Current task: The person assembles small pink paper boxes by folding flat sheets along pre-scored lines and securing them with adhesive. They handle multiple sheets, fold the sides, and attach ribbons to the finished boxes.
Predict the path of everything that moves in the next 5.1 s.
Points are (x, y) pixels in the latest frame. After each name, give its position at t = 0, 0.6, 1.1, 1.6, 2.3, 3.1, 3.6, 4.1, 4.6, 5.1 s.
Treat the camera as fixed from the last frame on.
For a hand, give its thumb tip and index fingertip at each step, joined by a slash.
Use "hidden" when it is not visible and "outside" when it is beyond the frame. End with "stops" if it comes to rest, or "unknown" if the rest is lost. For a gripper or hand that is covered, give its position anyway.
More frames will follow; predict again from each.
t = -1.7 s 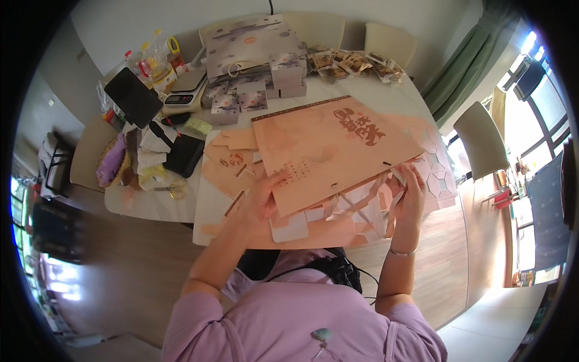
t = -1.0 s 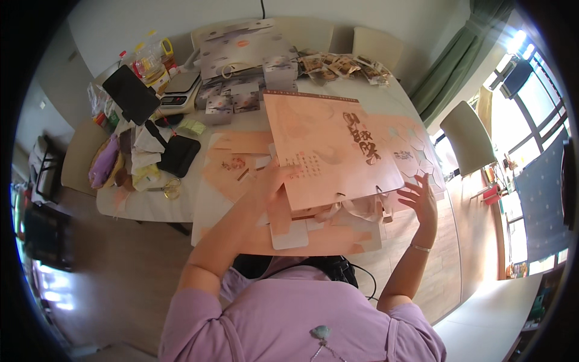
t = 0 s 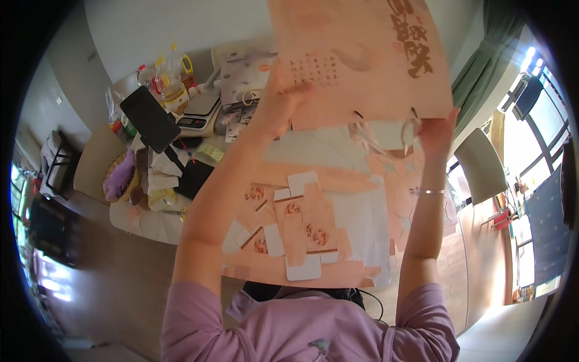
large pink paper gift bag with ribbon handles: (362, 54) (293, 25) (263, 63) (268, 77) stops
bunch of small flat pink box blanks: (285, 222) (285, 222) (285, 222) (285, 222) (285, 222) (275, 218) (274, 228) (275, 234) (268, 233) (300, 169)
large white cardboard blanks with pink flaps: (308, 224) (308, 224) (308, 224) (308, 224) (305, 220) (296, 214) (296, 214) (296, 214) (296, 214) (303, 213)
small pink printed paper box: (312, 233) (312, 233) (312, 233) (312, 233) (312, 233) (302, 230) (297, 242) (301, 248) (298, 253) (313, 199)
left hand: (311, 82)/(301, 54) (248, 46)/(241, 36) (231, 81)/(228, 78) (258, 104)/(253, 90) (229, 239)/(212, 220) (237, 206)/(222, 187) (232, 206)/(223, 197) (228, 221)/(220, 210) (224, 229)/(210, 216) (266, 260)/(263, 233)
right hand: (454, 107)/(437, 92) (378, 68)/(373, 65) (326, 68)/(323, 70) (345, 113)/(343, 114) (387, 235)/(397, 229) (311, 218)/(323, 209) (312, 221)/(318, 212) (307, 227)/(314, 227) (302, 242)/(292, 228) (322, 191)/(317, 187)

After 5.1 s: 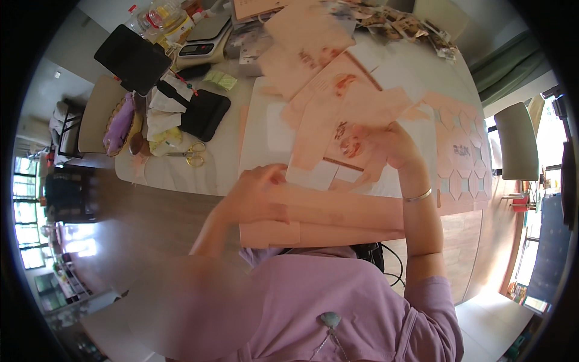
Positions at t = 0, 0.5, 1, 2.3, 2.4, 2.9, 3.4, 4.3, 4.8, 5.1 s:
bunch of small flat pink box blanks: (330, 100) (480, 117) (510, 186) (490, 204) (483, 200) (447, 189) (501, 195) (470, 156) (335, 125) (336, 118)
large white cardboard blanks with pink flaps: (335, 163) (333, 160) (343, 181) (331, 182) (330, 181) (327, 171) (356, 153) (442, 144) stops
small pink printed paper box: (344, 138) (476, 139) (506, 200) (481, 220) (474, 217) (436, 212) (490, 216) (457, 179) (330, 137) (325, 132)
left hand: (284, 208)/(282, 176) (286, 226)/(287, 221) (274, 233)/(273, 222) (270, 231)/(271, 222) (249, 219)/(246, 207) (248, 222)/(249, 207) (269, 212)/(270, 183) (357, 122)/(365, 131) (285, 127)/(266, 101) (318, 171)/(306, 128)
right hand: (357, 131)/(351, 124) (491, 159)/(482, 137) (513, 212)/(512, 194) (488, 224)/(484, 209) (482, 221)/(476, 206) (448, 214)/(438, 205) (494, 231)/(490, 214) (465, 185)/(455, 178) (346, 145)/(336, 144) (359, 171)/(351, 176)

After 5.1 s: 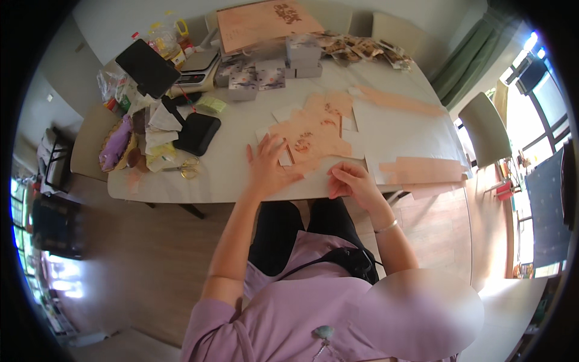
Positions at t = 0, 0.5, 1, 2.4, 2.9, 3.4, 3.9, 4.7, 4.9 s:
large white cardboard blanks with pink flaps: (409, 138) (409, 138) (420, 116) (434, 82) (442, 89) (443, 87) (416, 131) (415, 125) (415, 125)
narrow pink cardboard insert: hidden hidden (382, 133) (382, 133) (378, 124) (385, 125) (378, 134) (370, 111) (370, 111)
small pink printed paper box: (306, 143) (306, 143) (306, 143) (306, 143) (306, 143) (306, 143) (306, 143) (296, 117) (302, 110)
left hand: (301, 177)/(286, 141) (285, 160)/(279, 141) (285, 159)/(279, 141) (380, 178)/(380, 150) (390, 159)/(381, 151) (385, 170)/(384, 162) (383, 188)/(389, 177) (285, 111)/(278, 114) (282, 103)/(282, 110)
right hand: (337, 169)/(331, 175) (405, 175)/(407, 153) (442, 139)/(440, 128) (464, 104)/(458, 98) (475, 112)/(472, 103) (474, 120)/(473, 112) (426, 175)/(424, 170) (321, 87)/(327, 87) (317, 98)/(320, 100)

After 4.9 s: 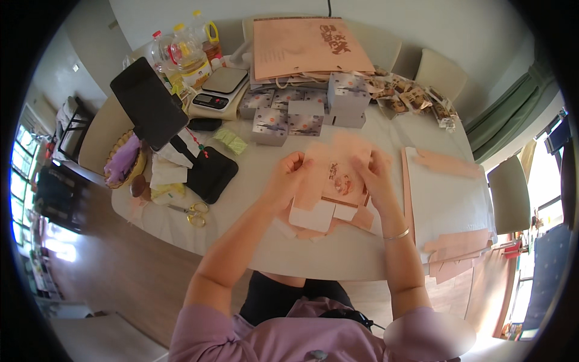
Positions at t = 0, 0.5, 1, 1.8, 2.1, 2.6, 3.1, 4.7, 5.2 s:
small pink printed paper box: (335, 181) (333, 188) (333, 190) (331, 190) (330, 189) (332, 191) (349, 168) (321, 156) (327, 159)
small grey-lilac patterned box: (305, 124) (302, 117) (314, 92) (320, 95) stops
small grey-lilac patterned box: (270, 126) (270, 126) (270, 126) (278, 113) (282, 96) stops
left hand: (313, 159)/(311, 165) (298, 119)/(285, 91) (313, 97)/(293, 81) (285, 131)/(264, 107) (288, 108)/(271, 90) (287, 101)/(273, 81) (325, 159)/(327, 151) (292, 169)/(325, 153) (334, 180)/(330, 144)
right hand: (354, 159)/(357, 159) (341, 172)/(349, 169) (340, 174)/(354, 173) (340, 173)/(351, 172) (339, 173)/(352, 173) (340, 172)/(352, 174) (372, 150)/(368, 147) (344, 168)/(346, 147) (339, 183)/(342, 144)

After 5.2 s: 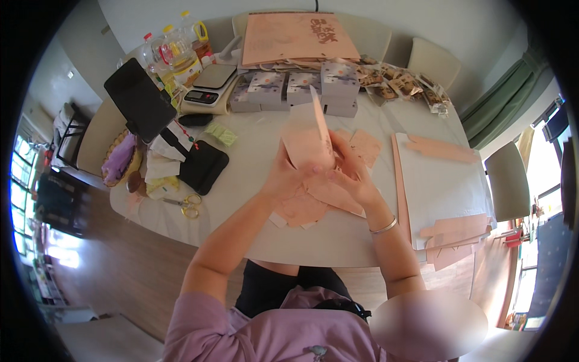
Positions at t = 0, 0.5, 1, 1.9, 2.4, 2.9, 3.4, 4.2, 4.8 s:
small pink printed paper box: (309, 145) (325, 155) (326, 159) (319, 149) (326, 156) (330, 159) (335, 169) (332, 199) (333, 212)
left hand: (319, 166)/(316, 133) (316, 150)/(316, 149) (310, 148)/(316, 157) (322, 164)/(323, 148) (331, 174)/(313, 140) (336, 180)/(322, 146) (309, 165)/(330, 146) (320, 157)/(325, 150) (317, 160)/(326, 152)
right hand: (325, 170)/(327, 131) (348, 142)/(335, 141) (342, 147)/(335, 149) (343, 143)/(336, 136) (355, 143)/(336, 135) (345, 153)/(334, 138) (350, 147)/(343, 144) (338, 162)/(334, 166) (342, 161)/(336, 152)

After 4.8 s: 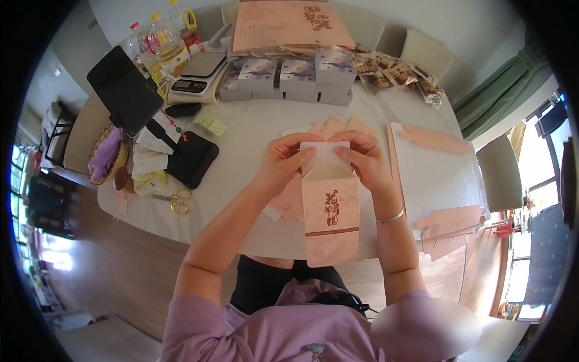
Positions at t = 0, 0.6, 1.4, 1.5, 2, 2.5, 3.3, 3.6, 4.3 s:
small pink printed paper box: (330, 204) (323, 157) (316, 151) (317, 152) (315, 155) (307, 151) (313, 139) stops
left hand: (312, 150)/(322, 141) (307, 148)/(289, 106) (323, 172)/(311, 124) (322, 171)/(313, 125) (325, 172)/(310, 132) (322, 168)/(295, 118) (310, 158)/(297, 114) (311, 159)/(298, 117) (312, 160)/(302, 121)
right hand: (339, 150)/(332, 141) (356, 128)/(361, 121) (342, 131)/(342, 124) (338, 135)/(333, 129) (331, 143)/(324, 134) (309, 166)/(320, 126) (344, 134)/(338, 116) (348, 130)/(343, 125) (344, 134)/(344, 133)

